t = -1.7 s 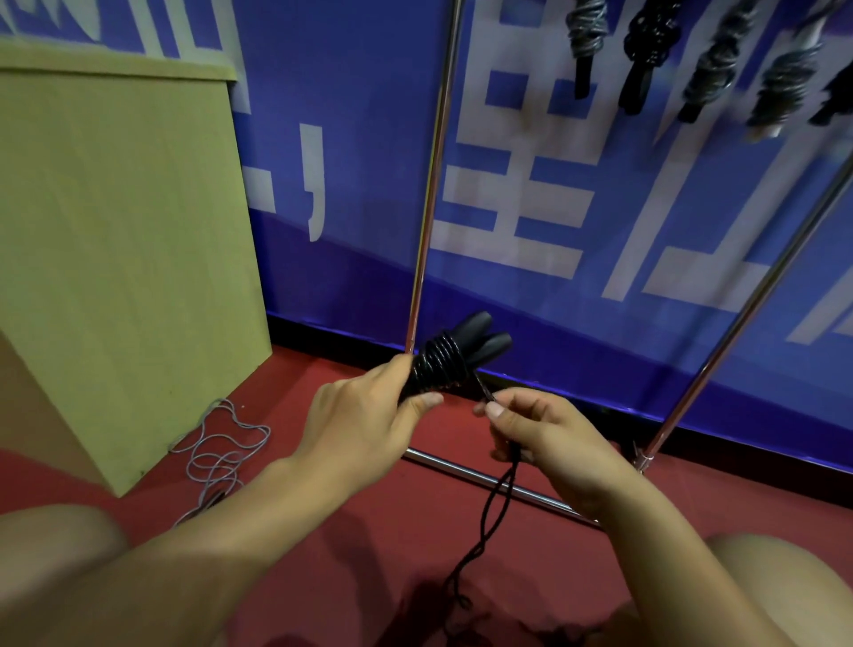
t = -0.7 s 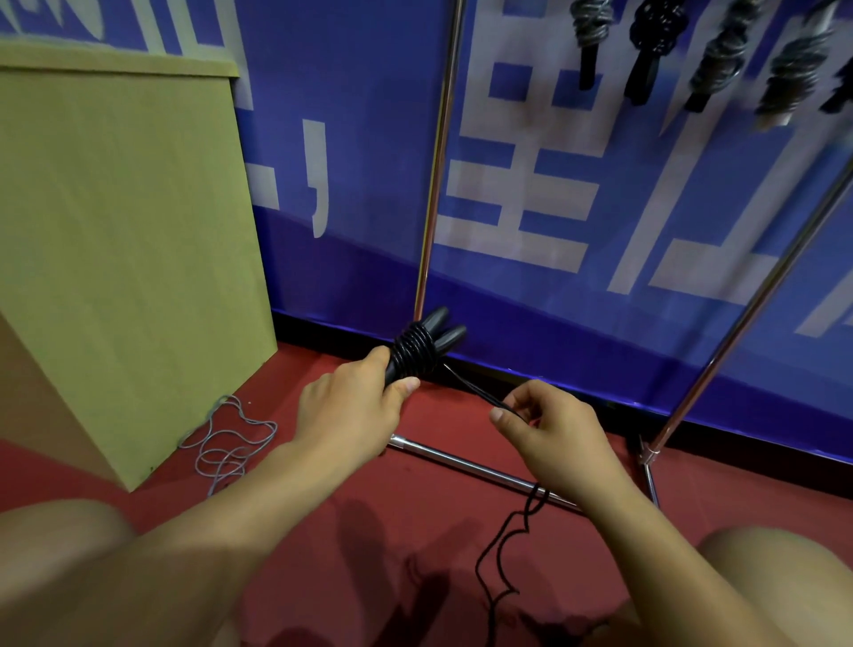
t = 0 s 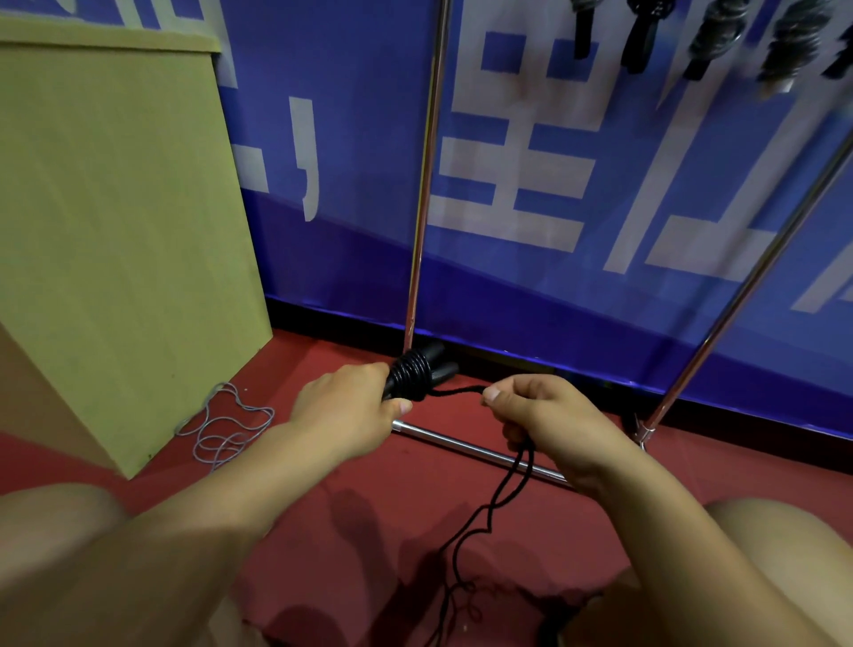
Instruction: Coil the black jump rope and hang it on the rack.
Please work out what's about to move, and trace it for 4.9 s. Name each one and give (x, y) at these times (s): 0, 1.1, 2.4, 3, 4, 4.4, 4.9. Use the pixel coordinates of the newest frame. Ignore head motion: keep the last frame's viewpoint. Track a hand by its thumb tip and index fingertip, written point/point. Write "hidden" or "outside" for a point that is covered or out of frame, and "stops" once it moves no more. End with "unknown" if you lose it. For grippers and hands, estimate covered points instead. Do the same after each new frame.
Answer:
black jump rope: (412, 375) (485, 473) (468, 358) (426, 339) (515, 464) (524, 402) (457, 327)
left hand: (411, 394)/(390, 387) (450, 488)/(438, 469) (449, 390)/(434, 369) (415, 358)/(391, 357) (473, 479)/(475, 444) (494, 429)/(497, 388) (447, 360)/(442, 361)
right hand: (482, 391)/(483, 407) (488, 402)/(493, 420) (506, 368)/(498, 391) (491, 392)/(486, 408) (518, 350)/(522, 384) (502, 366)/(503, 390) (488, 357)/(472, 389)

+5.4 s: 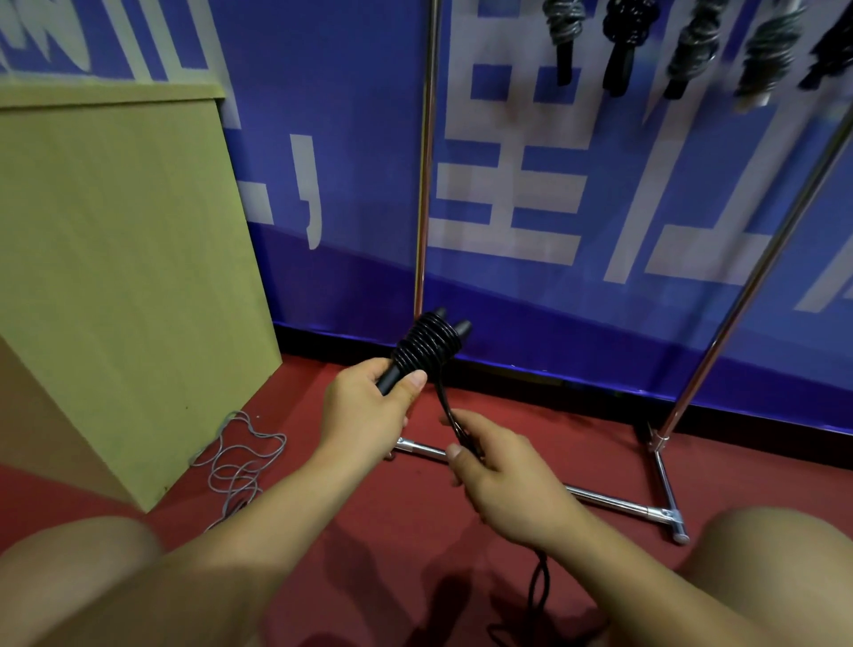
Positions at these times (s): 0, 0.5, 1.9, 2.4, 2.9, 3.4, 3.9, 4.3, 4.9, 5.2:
black jump rope: (425, 348) (438, 371) (525, 431) (470, 366) (434, 366) (435, 388) (458, 438) (510, 470) (476, 347) (460, 370)
left hand: (417, 371)/(413, 382) (425, 387)/(409, 383) (479, 460)/(489, 454) (441, 400)/(445, 406) (419, 383)/(401, 373) (416, 401)/(401, 393) (443, 448)/(429, 431) (468, 473)/(455, 458) (448, 381)/(451, 390) (451, 388)/(434, 417)
right hand: (447, 443)/(428, 414) (455, 439)/(445, 434) (478, 396)/(496, 416) (471, 396)/(463, 422) (442, 434)/(460, 455) (451, 432)/(474, 458) (478, 414)/(476, 436) (492, 401)/(508, 414) (472, 408)/(462, 427) (444, 458)/(464, 469)

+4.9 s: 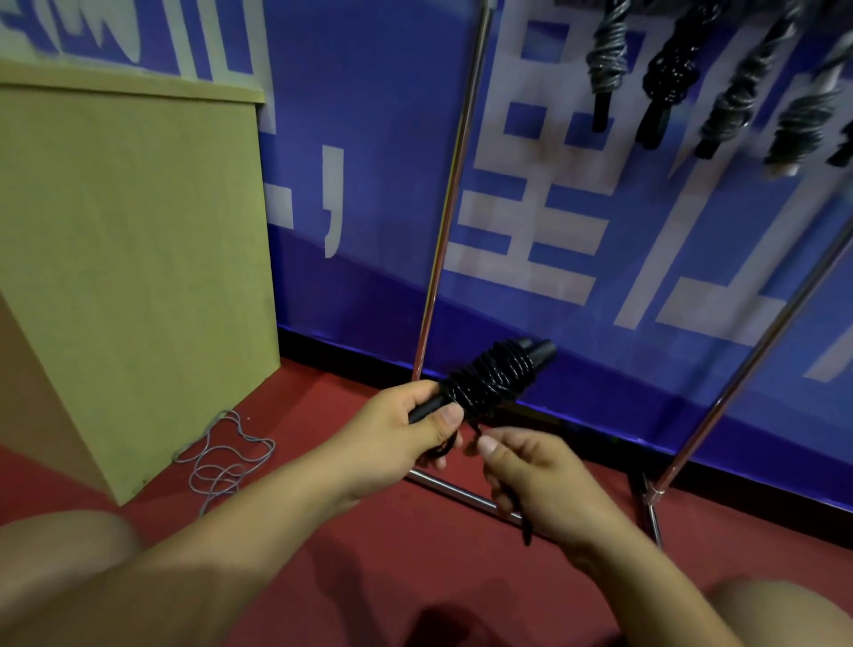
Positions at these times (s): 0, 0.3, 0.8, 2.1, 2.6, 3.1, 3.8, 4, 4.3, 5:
black jump rope: (490, 378) (472, 399) (467, 434) (458, 465) (438, 457) (441, 486) (447, 486) (449, 493) (433, 497) (425, 512)
left hand: (459, 409)/(461, 419) (461, 417)/(440, 444) (455, 447)/(418, 451) (482, 416)/(467, 430) (451, 378)/(480, 418) (500, 437)/(499, 427) (499, 462)/(475, 414) (469, 445)/(494, 423) (491, 404)/(498, 433) (485, 432)/(483, 434)
right hand: (480, 440)/(468, 459) (446, 489)/(465, 503) (452, 480)/(478, 484) (484, 432)/(493, 452) (483, 427)/(470, 437) (523, 400)/(510, 421) (534, 391)/(528, 424) (520, 397)/(514, 429) (500, 412)/(492, 440) (506, 442)/(498, 412)

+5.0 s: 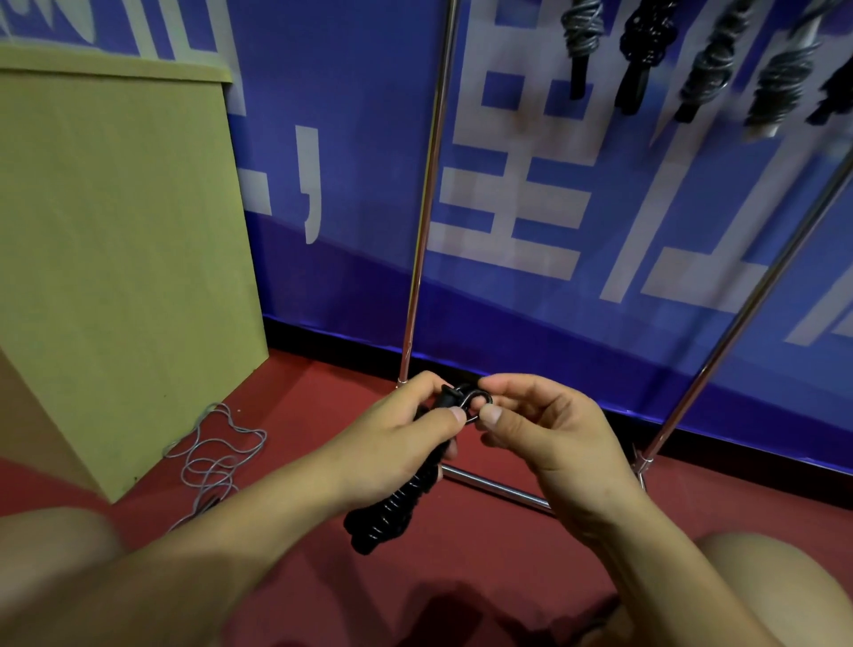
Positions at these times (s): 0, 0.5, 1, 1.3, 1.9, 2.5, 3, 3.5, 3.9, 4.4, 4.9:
black jump rope: (408, 491) (407, 493) (415, 506) (413, 492) (409, 493) (413, 505) (403, 498) (400, 504) (402, 514) (415, 516) (417, 491)
left hand: (465, 408)/(464, 411) (463, 420)/(468, 423) (471, 426)/(475, 442) (467, 411)/(468, 419) (467, 401)/(467, 423) (472, 422)/(466, 429) (457, 417)/(464, 430) (459, 427)/(470, 443) (471, 432)/(479, 452) (477, 441)/(476, 447) (482, 414)/(470, 449)
right hand: (487, 416)/(478, 388) (478, 418)/(462, 401) (466, 412)/(479, 415) (481, 411)/(482, 418) (482, 403)/(479, 406) (488, 413)/(470, 398) (482, 421)/(457, 412) (466, 425)/(454, 416) (461, 425)/(464, 430) (473, 409)/(480, 422) (487, 390)/(459, 409)

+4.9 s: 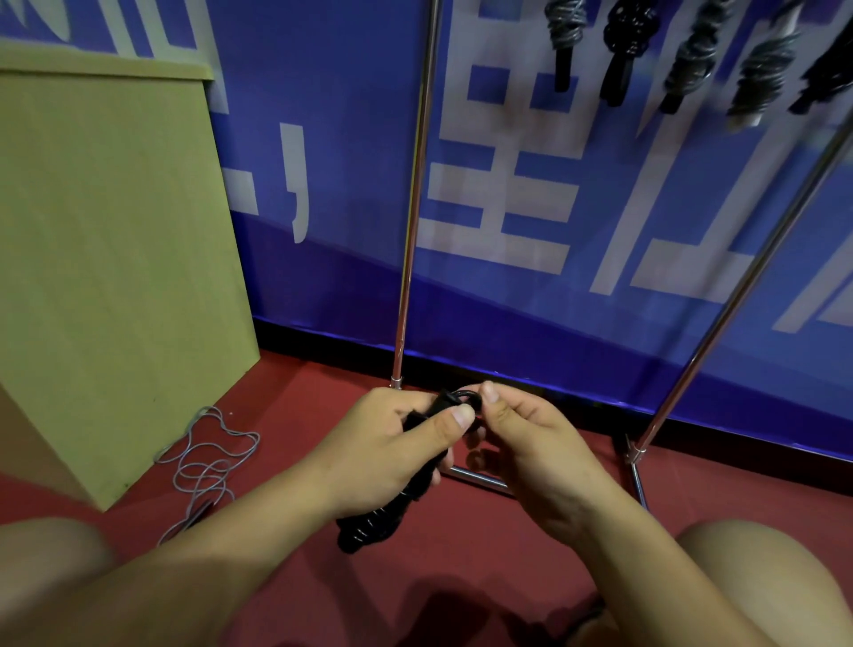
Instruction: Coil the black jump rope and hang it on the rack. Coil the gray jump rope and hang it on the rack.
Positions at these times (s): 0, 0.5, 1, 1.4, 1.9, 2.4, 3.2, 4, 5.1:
black jump rope: (405, 491) (393, 459) (404, 254) (448, 92) (480, 33) (481, 54) (504, 19) stops
gray jump rope with black handles: (204, 475) (204, 475) (204, 475) (204, 475) (204, 475) (204, 475) (204, 475) (198, 480) (327, 434)
left hand: (471, 411)/(461, 447) (469, 388)/(436, 425) (459, 132)/(454, 201) outside/(489, 34) outside outside (342, 284)/(326, 315) (237, 539)/(211, 538) (357, 431)/(358, 435)
right hand: (476, 386)/(449, 406) (509, 356)/(499, 389) (495, 131)/(482, 132) outside outside outside (376, 264)/(383, 278) (283, 498)/(291, 513) (385, 453)/(382, 468)

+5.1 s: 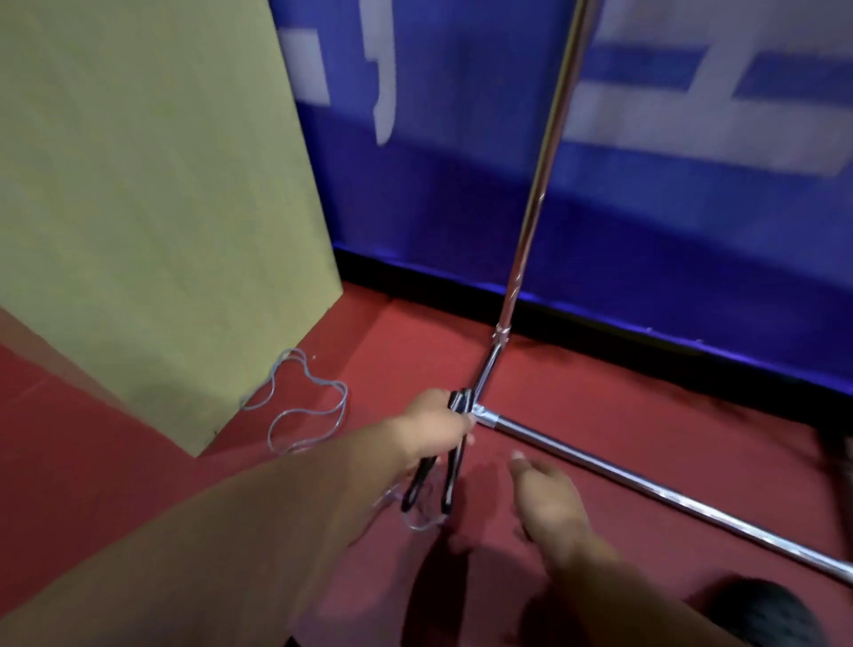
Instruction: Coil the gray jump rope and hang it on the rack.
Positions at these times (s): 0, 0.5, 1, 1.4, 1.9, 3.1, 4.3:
left hand: (468, 419)/(470, 426) (695, 265)/(703, 281) (465, 347)/(478, 351) (576, 437)/(614, 452) (402, 348)/(462, 351) (716, 560)/(737, 536) (458, 559)/(462, 560)
right hand: (508, 452)/(501, 471) (826, 480)/(660, 541) (851, 619)/outside outside outside outside outside

